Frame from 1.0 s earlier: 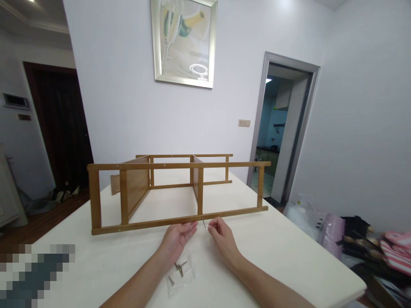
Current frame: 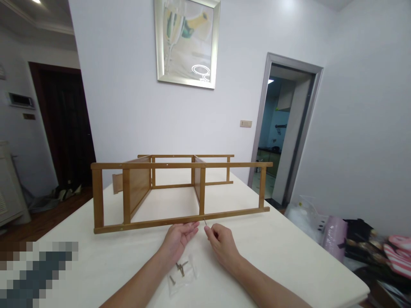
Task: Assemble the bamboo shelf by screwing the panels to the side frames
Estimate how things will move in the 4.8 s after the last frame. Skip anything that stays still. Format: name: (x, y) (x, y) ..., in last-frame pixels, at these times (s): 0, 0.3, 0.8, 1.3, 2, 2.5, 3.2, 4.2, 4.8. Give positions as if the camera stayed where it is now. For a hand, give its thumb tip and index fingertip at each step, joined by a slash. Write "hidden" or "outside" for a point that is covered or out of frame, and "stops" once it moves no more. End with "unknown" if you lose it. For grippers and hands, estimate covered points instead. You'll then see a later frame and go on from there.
right hand: (206, 225)/(214, 240) (208, 225)/(215, 240) (205, 222)/(203, 237) (205, 233)/(208, 226) (210, 223)/(211, 232) (211, 228)/(207, 229) (209, 229)/(206, 230) (210, 227)/(213, 231) (208, 226)/(210, 240)

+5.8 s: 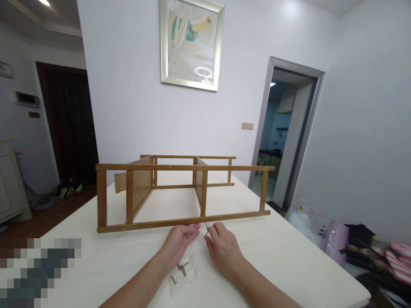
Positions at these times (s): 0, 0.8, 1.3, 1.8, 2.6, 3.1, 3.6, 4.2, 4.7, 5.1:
bamboo shelf frame: (184, 192) (184, 193) (184, 196) (185, 196) (184, 199) (183, 202) (183, 203) (182, 203) (182, 199) (179, 200)
metal hex key: (207, 228) (207, 228) (204, 230) (204, 236) (204, 237) (204, 238) (206, 232) (200, 226) (209, 184) (209, 183)
left hand: (193, 229)/(194, 223) (193, 228)/(193, 224) (193, 226)/(191, 224) (193, 223)/(195, 229) (188, 227)/(193, 229) (185, 232)/(190, 235) (208, 235)/(210, 241) (207, 228)/(205, 233) (206, 183)/(205, 180) (204, 186)/(206, 182)
right hand: (210, 235)/(207, 234) (206, 230)/(209, 236) (206, 236)/(206, 240) (208, 237)/(205, 242) (208, 245)/(208, 251) (207, 238)/(206, 241) (207, 232)/(209, 241) (207, 222)/(205, 222) stops

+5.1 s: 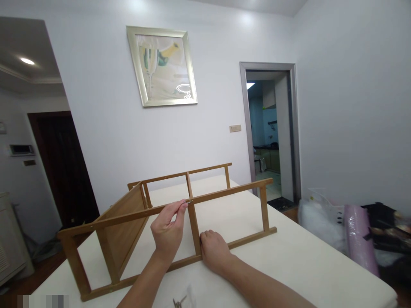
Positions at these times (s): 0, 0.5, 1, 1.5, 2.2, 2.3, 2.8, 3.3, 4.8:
metal hex key: (189, 201) (192, 206) (196, 210) (195, 207) (194, 205) (194, 204) (194, 206) (193, 207) (195, 210)
left hand: (184, 206)/(186, 202) (189, 211)/(193, 206) (189, 214)/(199, 207) (190, 212)/(196, 204) (196, 209)/(199, 207) (198, 208)/(201, 209) (201, 208)/(201, 224) (200, 210)/(199, 225) (198, 208)/(203, 219)

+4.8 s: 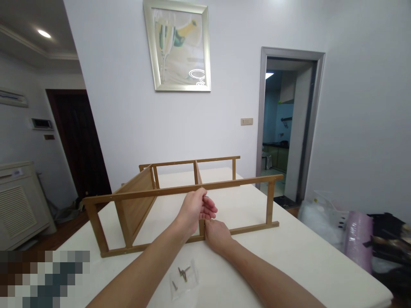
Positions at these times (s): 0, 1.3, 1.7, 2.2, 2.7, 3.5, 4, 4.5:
bamboo shelf frame: (184, 205) (187, 200) (187, 199) (195, 196) (213, 190) (217, 184) (218, 183) (213, 183)
metal hex key: (205, 195) (182, 264) stops
left hand: (208, 193)/(213, 204) (174, 262)/(176, 264) (168, 250)/(173, 244) (174, 243)/(179, 231) (175, 243)/(178, 233) stops
right hand: (208, 227)/(204, 224) (208, 226)/(206, 226) (216, 228)/(220, 232) (234, 229)/(232, 232) (236, 228)/(234, 230) (222, 227)/(218, 221) (256, 229)/(260, 223) (248, 223)/(250, 227)

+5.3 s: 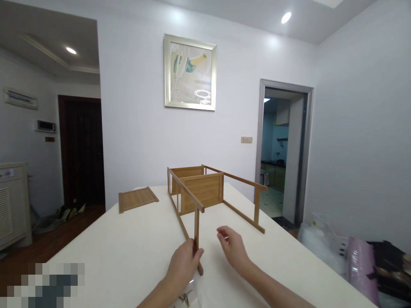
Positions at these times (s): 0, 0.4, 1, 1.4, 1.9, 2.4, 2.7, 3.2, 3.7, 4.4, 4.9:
bamboo shelf frame: (202, 193) (200, 193) (194, 191) stops
loose bamboo panel: (137, 199) (137, 199) (137, 199) (137, 199) (137, 199) (137, 199) (137, 199) (109, 178) (103, 184) (95, 211) (118, 207)
left hand: (200, 247)/(198, 250) (191, 246)/(192, 249) (165, 234)/(167, 234) (165, 233)/(167, 231) (162, 235)/(166, 229) (153, 223)/(153, 222) (147, 212)/(142, 210) (145, 207)/(139, 203) (143, 214)/(145, 215) (139, 229)/(142, 231) (141, 228)/(146, 225)
right hand: (219, 232)/(217, 232) (252, 215)/(255, 210) (236, 221)/(236, 224) (235, 221)/(235, 226) (215, 227)/(215, 230) (189, 238)/(186, 243) (171, 241)/(169, 246) (128, 271)/(136, 248) (129, 265)/(132, 246) (153, 272)/(152, 263) (182, 249)/(174, 248)

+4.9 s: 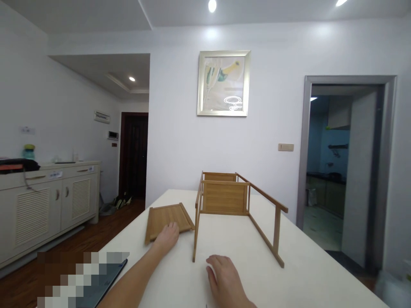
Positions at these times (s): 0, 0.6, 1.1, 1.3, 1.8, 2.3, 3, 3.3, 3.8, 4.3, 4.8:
loose bamboo panel: (168, 221) (162, 210) (149, 179) (138, 190) (218, 226) (233, 233) (231, 237) (226, 239) (229, 235) (234, 234) (234, 235)
left hand: (174, 232)/(178, 230) (166, 216)/(171, 214) (137, 201)/(126, 198) (129, 212)/(112, 207) (196, 226)/(190, 214) (208, 231)/(204, 228) (210, 238)/(203, 234) (209, 240)/(202, 239) (213, 238)/(204, 240) (204, 233)/(203, 234) (205, 231)/(206, 231)
right hand: (213, 268)/(205, 264) (215, 267)/(207, 264) (222, 251)/(214, 246) (230, 238)/(227, 229) (263, 232)/(260, 226) (271, 243)/(272, 241) (271, 245)/(271, 243) (264, 244)/(262, 241) (269, 248)/(270, 241) (269, 242)/(270, 241) (270, 244)/(272, 245)

